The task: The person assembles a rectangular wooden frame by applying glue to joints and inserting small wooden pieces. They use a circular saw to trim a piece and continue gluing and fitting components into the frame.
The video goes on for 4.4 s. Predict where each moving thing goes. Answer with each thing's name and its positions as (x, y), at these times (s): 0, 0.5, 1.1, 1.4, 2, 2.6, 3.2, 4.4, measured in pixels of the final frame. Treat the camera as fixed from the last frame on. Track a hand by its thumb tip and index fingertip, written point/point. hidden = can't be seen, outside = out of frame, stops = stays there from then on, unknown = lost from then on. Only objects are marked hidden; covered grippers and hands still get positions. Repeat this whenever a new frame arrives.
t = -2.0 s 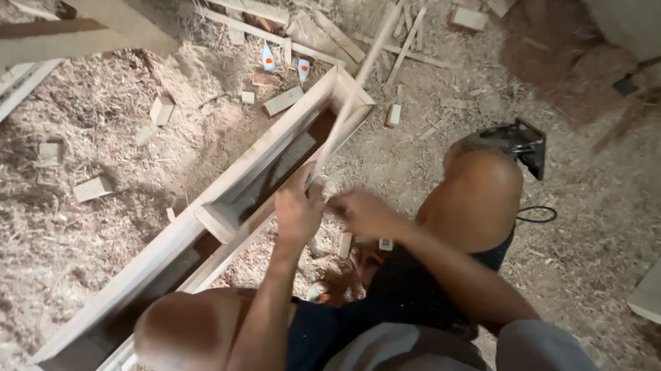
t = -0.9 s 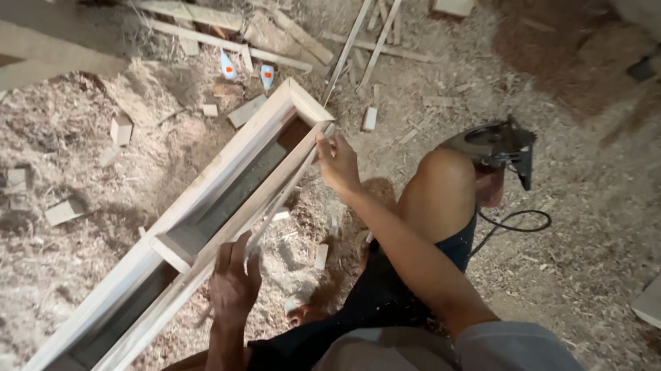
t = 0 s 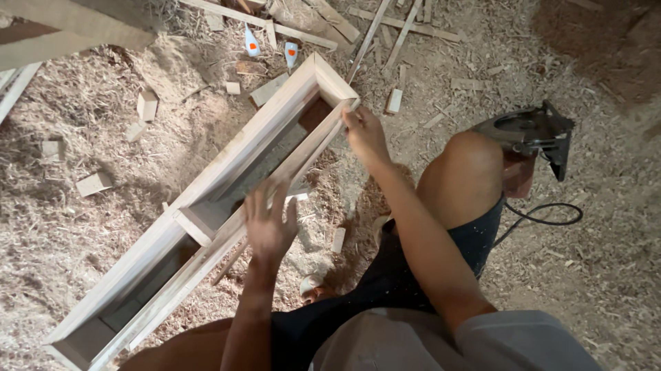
thin wooden strip: (286, 189) (286, 191) (282, 192) (279, 188) (288, 193) (300, 195) (311, 198) (297, 204)
left hand: (294, 196)/(286, 182) (343, 124)/(326, 113) (338, 124)/(321, 126) (332, 121)/(315, 126) (357, 112)/(335, 118) (372, 111)/(350, 107) (382, 112)/(359, 105) (368, 128)/(323, 135)
right hand: (345, 108)/(342, 117) (344, 104)/(340, 110) (372, 104)/(370, 101) (347, 103)/(349, 97) (359, 99)/(359, 95) (377, 95)/(374, 94) (396, 65)/(391, 67) (303, 41)/(303, 41)

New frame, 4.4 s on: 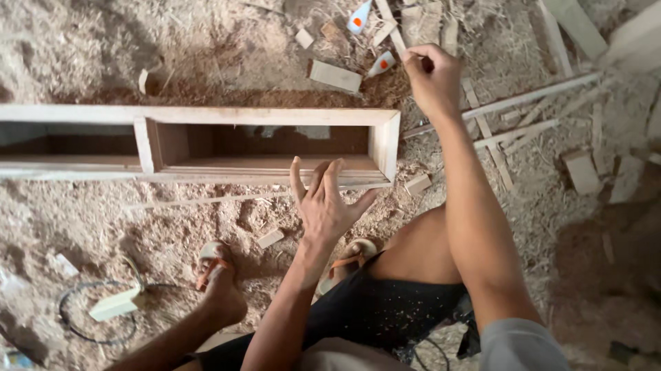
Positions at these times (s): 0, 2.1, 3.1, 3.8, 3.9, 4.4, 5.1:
thin wooden strip: (260, 196) (254, 187) (260, 178) (276, 191) (278, 185) (270, 188) (255, 181)
small white glue bottle: (359, 18) hidden (464, 155) (433, 160) (429, 162) (424, 159) (409, 155)
left hand: (377, 188)/(336, 160) (373, 178)/(366, 184) (367, 172)/(376, 179) (367, 196)/(358, 184) (360, 196)/(355, 188) (348, 208)/(343, 192) (318, 188)/(312, 174)
right hand: (402, 55)/(401, 53) outside (457, 166)/(463, 153) (426, 171)/(427, 157) (424, 172)/(426, 158) (426, 169)/(421, 157) (404, 170)/(413, 164)

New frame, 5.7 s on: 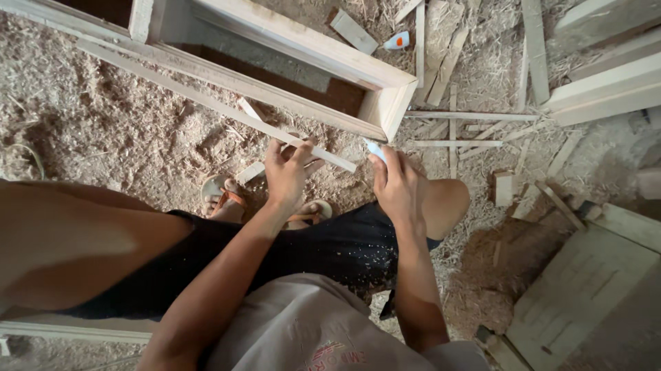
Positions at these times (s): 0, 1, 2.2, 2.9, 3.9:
thin wooden strip: (217, 106) (334, 47) (274, 89) (273, 84) (288, 62)
small white glue bottle: (376, 150) (398, 141) (461, 168) (468, 190) (396, 150)
long rectangular wooden frame: (153, 19) (153, 19) (155, 38) (148, 16) (172, 13)
left hand: (306, 145)/(300, 139) (244, 85)/(241, 71) (179, 70)/(181, 58) (192, 64)/(187, 26) (208, 60)/(195, 17)
right hand: (375, 158)/(382, 150) (395, 145)/(390, 141) (457, 168)/(457, 162) (468, 196)/(470, 188) (394, 157)/(405, 148)

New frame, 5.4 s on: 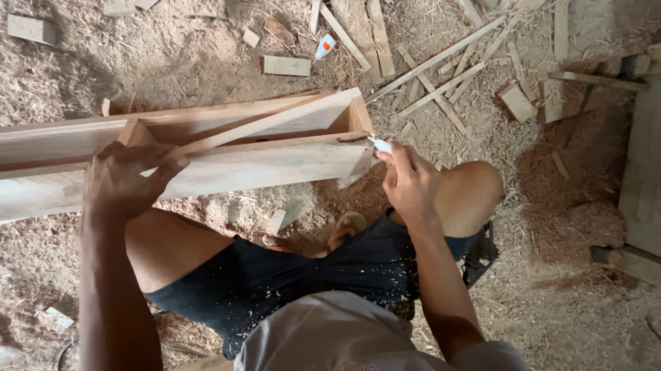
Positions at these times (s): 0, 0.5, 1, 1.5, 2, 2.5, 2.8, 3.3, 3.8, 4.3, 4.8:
thin wooden strip: (251, 129) (251, 129) (252, 127) (251, 130) (251, 129) (251, 130) (250, 130) (254, 129) (265, 137) (244, 153) (229, 165)
small white glue bottle: (381, 145) (374, 150) (363, 150) (355, 151) (344, 152) (332, 150) (326, 154) (356, 154) (370, 150) (421, 151) (413, 158)
left hand: (187, 161)/(168, 152) (186, 162)/(168, 151) (187, 162)/(169, 149) (186, 163)/(169, 148) (186, 163)/(168, 147) (186, 162)/(170, 151) (186, 163)/(170, 149) (185, 164)/(170, 150) (195, 162)/(182, 150) (195, 168)/(182, 151) (191, 169)/(177, 157)
right hand: (392, 156)/(390, 145) (390, 157)/(385, 147) (373, 159)/(374, 152) (358, 162)/(361, 149) (352, 165)/(354, 152) (347, 160)/(345, 149) (336, 162)/(338, 153) (366, 163)/(364, 153) (372, 157)/(374, 149) (423, 156)/(416, 152) (396, 162)/(395, 156)

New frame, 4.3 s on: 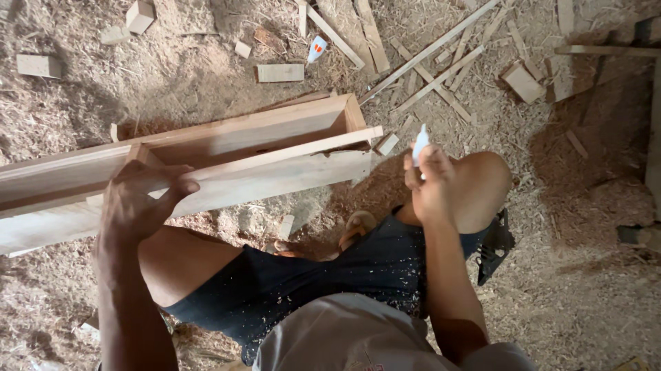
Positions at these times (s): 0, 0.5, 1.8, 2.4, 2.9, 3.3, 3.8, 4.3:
thin wooden strip: (243, 165) (230, 178) (228, 179) (121, 181) (225, 197) (222, 193) (224, 185) (225, 180)
small white glue bottle: (420, 145) (412, 154) (395, 154) (415, 147) (398, 157) (393, 154) stops
left hand: (197, 184)/(184, 169) (194, 186)/(179, 176) (193, 197)/(180, 185) (216, 195)/(205, 183) (290, 179)/(282, 169) (292, 175)/(285, 168) (293, 171)/(296, 173) (319, 162)/(309, 149)
right hand: (423, 151)/(415, 147) (395, 159)/(393, 154) (374, 153)/(376, 147) (397, 148)/(398, 150) (378, 153)/(380, 150) (371, 149)/(374, 142) (372, 150)/(377, 148) (374, 147)/(378, 146)

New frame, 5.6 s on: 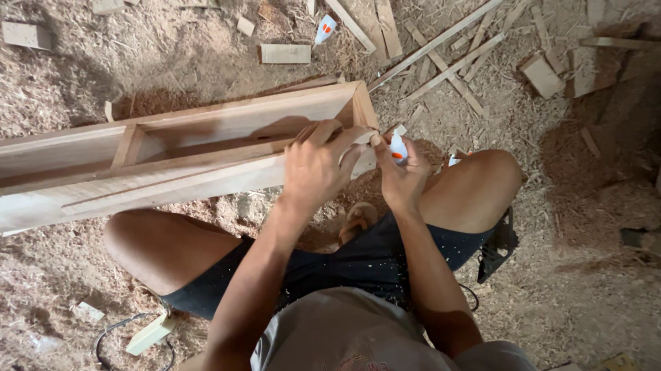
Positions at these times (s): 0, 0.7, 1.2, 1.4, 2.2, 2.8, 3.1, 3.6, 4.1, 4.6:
thin wooden strip: (220, 175) (221, 175) (234, 187) (227, 183) (225, 183) (233, 182) (230, 180) stops
left hand: (365, 148)/(360, 133) (361, 148)/(359, 134) (361, 149)/(360, 138) (351, 151)/(362, 134) (359, 149)/(364, 136) (318, 157)/(320, 144) (313, 154)/(319, 146) (309, 155)/(319, 145) (328, 152)/(326, 142) (350, 146)/(330, 138)

